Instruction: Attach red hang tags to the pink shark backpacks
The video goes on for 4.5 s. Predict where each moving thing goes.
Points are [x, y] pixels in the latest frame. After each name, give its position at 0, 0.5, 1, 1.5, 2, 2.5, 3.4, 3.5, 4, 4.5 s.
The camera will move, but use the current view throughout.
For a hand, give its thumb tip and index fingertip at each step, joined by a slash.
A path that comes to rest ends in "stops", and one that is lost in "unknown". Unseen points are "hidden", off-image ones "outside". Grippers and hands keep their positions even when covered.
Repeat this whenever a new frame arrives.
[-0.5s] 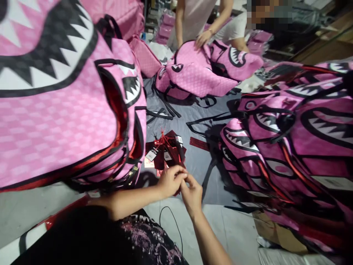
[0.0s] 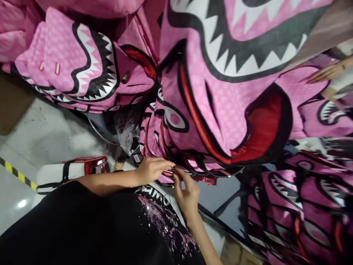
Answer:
dark red hang tag with white label: [169, 174] [171, 161] [173, 149] [169, 151] [145, 156] [149, 153] [159, 150] [159, 157] [156, 157] [160, 159]
left hand: [168, 166]/[175, 166] [150, 138]/[157, 139] [169, 138]/[173, 143] [175, 147]/[172, 148] [157, 147]/[166, 142] [161, 140]/[165, 141] [167, 143]/[169, 143] [169, 142]/[169, 144] [166, 146]/[169, 148] [163, 145]/[170, 147]
right hand: [175, 176]/[173, 169] [172, 153]/[177, 149] [182, 152]/[185, 149] [182, 151]/[183, 152] [178, 154]/[177, 154] [174, 150]/[170, 147] stops

